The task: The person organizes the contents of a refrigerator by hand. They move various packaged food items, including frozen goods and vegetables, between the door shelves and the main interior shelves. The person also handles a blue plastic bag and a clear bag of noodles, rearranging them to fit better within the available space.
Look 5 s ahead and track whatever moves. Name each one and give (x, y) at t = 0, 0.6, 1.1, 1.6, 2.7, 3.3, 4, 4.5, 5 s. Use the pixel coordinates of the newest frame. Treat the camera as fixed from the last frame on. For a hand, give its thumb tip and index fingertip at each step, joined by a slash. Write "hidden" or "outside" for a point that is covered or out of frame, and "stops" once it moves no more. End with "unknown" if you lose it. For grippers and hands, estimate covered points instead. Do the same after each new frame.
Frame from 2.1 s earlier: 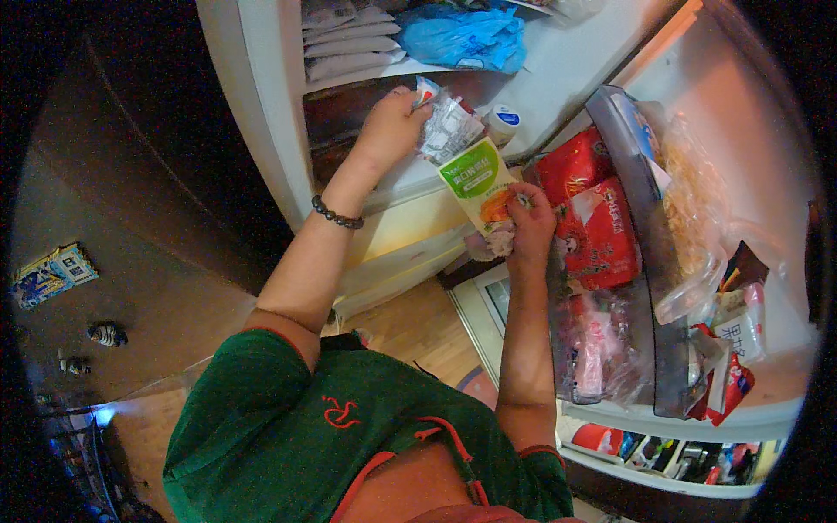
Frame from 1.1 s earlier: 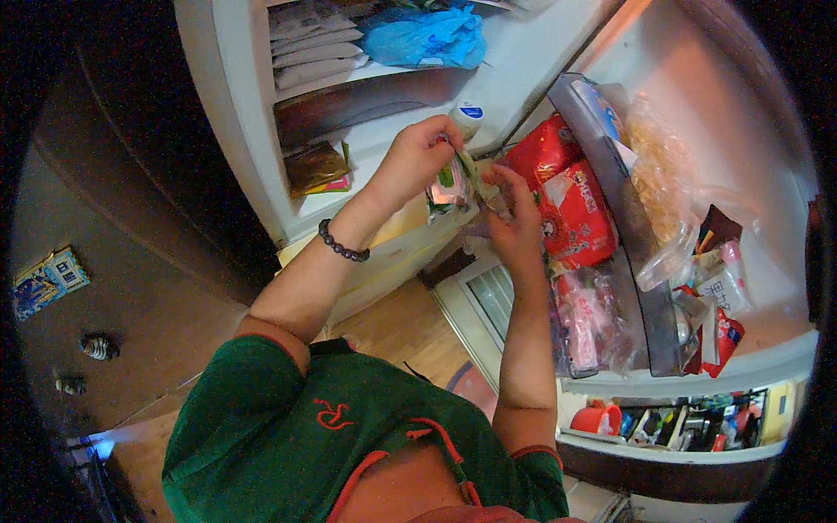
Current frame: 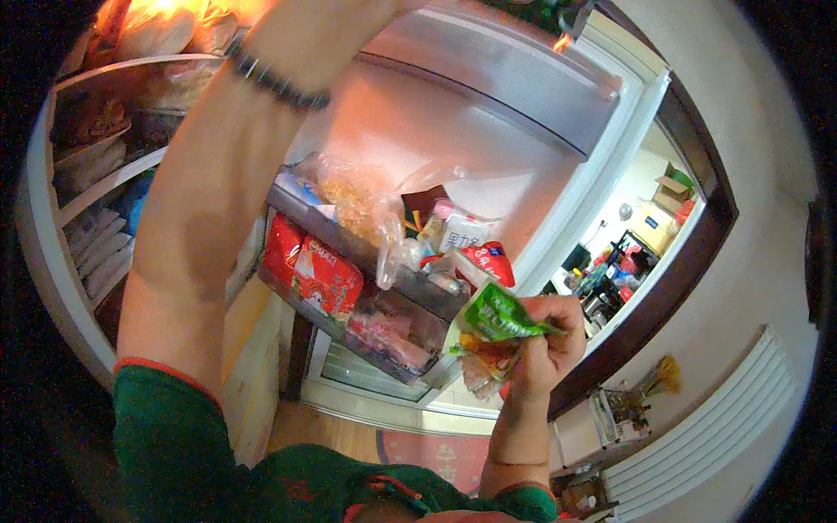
green and cream food pouch: (497, 327) (586, 314) (658, 81) outside (557, 16) (556, 60) (541, 83) stops
green and silver foil packet: (530, 13) (537, 48) (514, 12) (475, 14) (512, 34) (505, 66) hidden hidden hidden
crumpled wiping tissue: (481, 379) (546, 376) (637, 176) (569, 59) (628, 169) (613, 155) (627, 124) (483, 389) (569, 285)
left hand: outside (563, 23)/(539, 10) outside outside (552, 12)/outside (552, 53)/(537, 49) unknown
right hand: (536, 314)/(533, 313) (606, 321)/(619, 308) (681, 88)/(678, 71) outside (594, 86)/(596, 88) (602, 77)/(606, 80) (583, 46)/(584, 38) (519, 329)/(527, 314) (601, 225)/(614, 209)

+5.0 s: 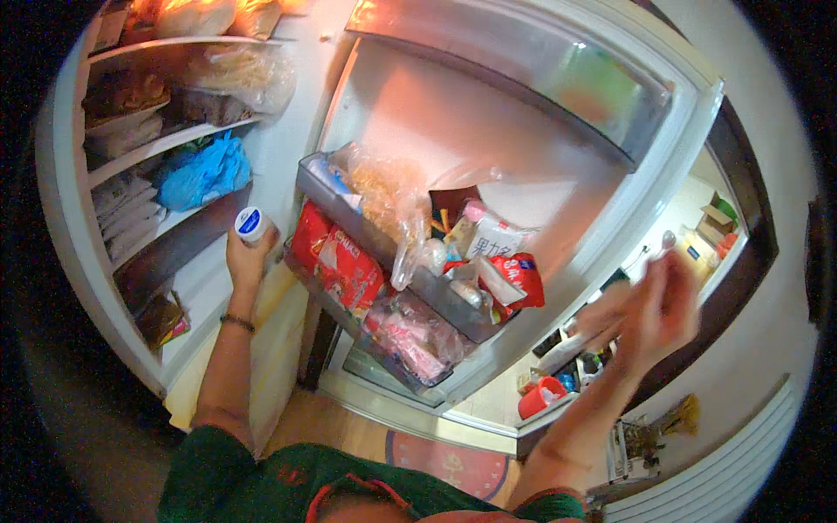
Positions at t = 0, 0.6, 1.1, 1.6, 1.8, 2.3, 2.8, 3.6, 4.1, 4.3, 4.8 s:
green and cream food pouch: (591, 89) (577, 78) (610, 64) (631, 66) (640, 52) (613, 45) (628, 70) (645, 84) (628, 63) (620, 75) (618, 69)
small Vaseline jar with blue label: (252, 228) outside (598, 10) (611, 19) (606, 36) (556, 69) (556, 69) (598, 71) (586, 64) (580, 66) hidden
crumpled wiping tissue: (604, 314) (658, 120) (665, 113) (667, 106) (673, 117) (664, 124) (687, 142) (682, 114) (695, 117) (703, 154) (716, 169)
left hand: (268, 228)/(246, 218) outside (621, 4)/(608, 2) (644, 28)/(626, 0) (627, 37)/outside (605, 54)/(569, 50) (597, 67)/(587, 45) (604, 84)/(592, 54) (595, 90)/(596, 56) (591, 94)/(596, 56) (591, 87)/(575, 37)
right hand: (646, 249)/(661, 233) (596, 66)/(616, 75) (621, 61)/(615, 39) (646, 54)/(649, 46) (645, 60)/(649, 53) (635, 71)/(641, 70) (658, 48)/(662, 72) (652, 62)/(661, 75) (648, 49)/(661, 77) (647, 70)/(666, 100) (670, 43)/(666, 90)

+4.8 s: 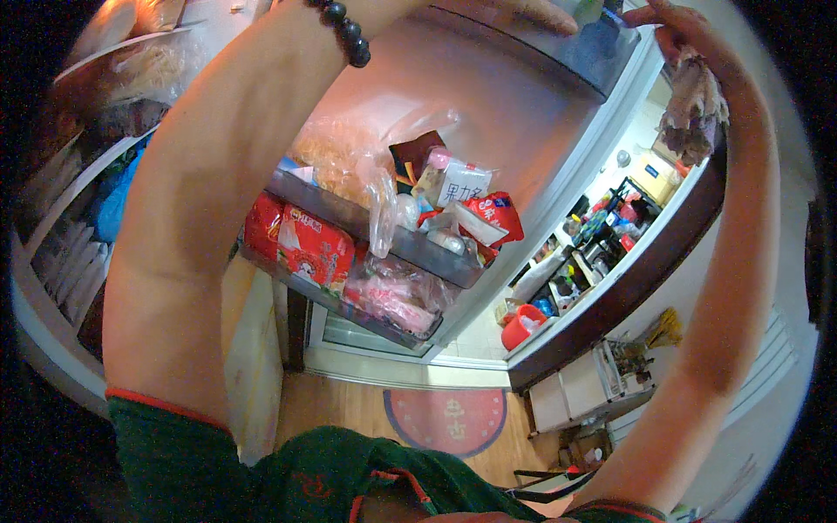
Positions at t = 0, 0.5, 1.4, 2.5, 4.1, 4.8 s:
crumpled wiping tissue: (692, 109) (525, 353) (508, 273) (476, 309) (295, 323) (259, 285)
egg in clear vacuum wrapper: (447, 242) (447, 242) (447, 242) (450, 244) (259, 277) (220, 238)
left hand: (563, 31)/outside (515, 116)/(517, 42) (418, 159)/(416, 141) (350, 249)/(356, 240) (234, 282)/(243, 277) (155, 274)/(157, 284)
right hand: outside/(636, 33) (567, 267)/(562, 262) (504, 214)/(512, 193) (482, 246)/(490, 244) (278, 263)/(274, 266) (238, 228)/(236, 223)

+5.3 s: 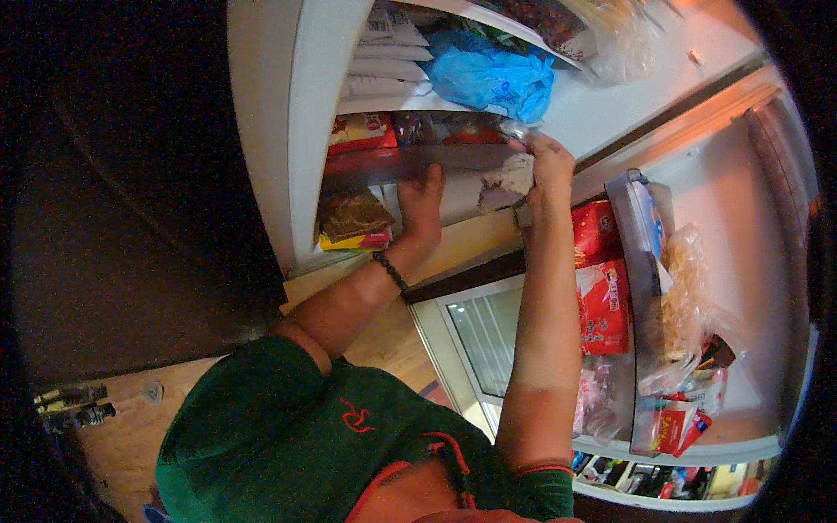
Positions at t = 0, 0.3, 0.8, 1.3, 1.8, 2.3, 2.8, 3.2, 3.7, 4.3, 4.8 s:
crumpled wiping tissue: (507, 182) (511, 203) (505, 315) (518, 384) (527, 380) (455, 322) (404, 216) (398, 221) (404, 232) (438, 248) (459, 235)
dark translucent fridge drawer: (418, 162) (430, 167) (438, 139) (464, 158) stops
stack of flat gold sachets: (353, 218) (353, 218) (353, 218) (353, 218) (353, 218) (353, 218) (369, 199) (373, 199) (378, 216) (416, 234) (467, 190)
left hand: (434, 167)/(426, 162) (437, 171)/(430, 168) (422, 138)/(419, 138) (499, 202)/(495, 197) (535, 276)/(538, 260) (423, 229)/(418, 188) (377, 259)/(377, 212) (383, 261)/(373, 210) (381, 269)/(374, 228) (393, 270)/(385, 219) (439, 193)/(431, 162)
right hand: (528, 131)/(525, 132) (530, 153)/(524, 150) (522, 257)/(514, 246) (538, 336)/(538, 322) (546, 338)/(547, 346) (462, 262)/(461, 248) (385, 178)/(398, 185) (373, 187)/(390, 187) (372, 196)/(389, 191) (419, 212)/(413, 186) (457, 199)/(477, 171)

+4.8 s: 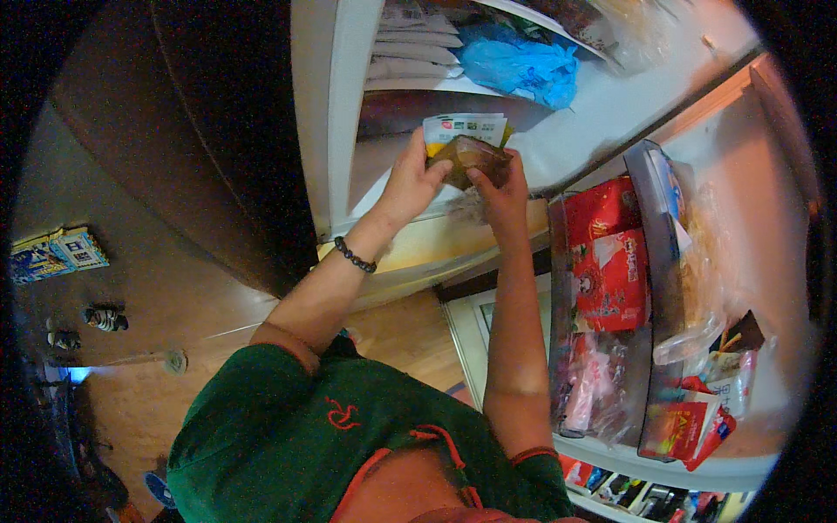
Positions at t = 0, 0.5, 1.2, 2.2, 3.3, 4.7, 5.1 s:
crumpled wiping tissue: (471, 207) (443, 219) hidden hidden hidden hidden (611, 468)
stack of flat gold sachets: (467, 150) (438, 158) (479, 150) hidden hidden hidden hidden
left hand: (449, 163)/(442, 134) (431, 168)/(416, 131) (460, 169)/(464, 131) unknown
right hand: (468, 170)/(489, 145) (430, 183)/(452, 156) (464, 187)/(492, 160) unknown

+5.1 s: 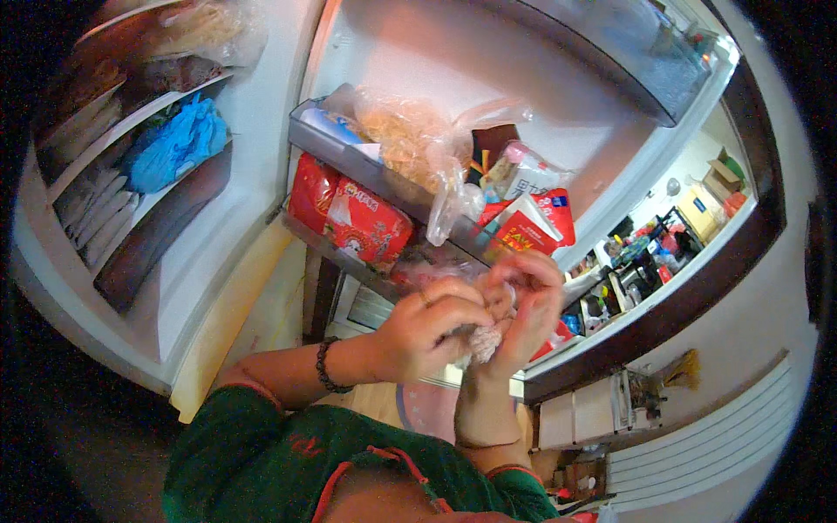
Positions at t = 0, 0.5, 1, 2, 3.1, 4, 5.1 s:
crumpled wiping tissue: (489, 333) (559, 317) (562, 284) (564, 284) (560, 274) (563, 279) (556, 288)
clear bag of yellow noodles: (405, 141) (405, 141) (391, 75) (198, 259) (198, 259) (198, 259) hidden
long grey plastic packet: hidden hidden (391, 148) (391, 148) (428, 41) (181, 237) (187, 229)
dark brown sugar bag with tan label: (493, 148) (493, 148) (493, 148) (493, 148) (493, 148) (493, 148) (442, 108)
left hand: (477, 347)/(495, 314) (405, 169)/(420, 101) (372, 43)/(375, 44) (283, 196)/(279, 157) (405, 54)/(399, 37) (172, 268)/(163, 248) (434, 78)/(433, 59)
right hand: (541, 292)/(524, 263) (570, 286)/(580, 282) (554, 267)/(564, 259) (557, 272)/(566, 262) (551, 263)/(562, 254) (551, 268)/(565, 260) (544, 276)/(560, 267)

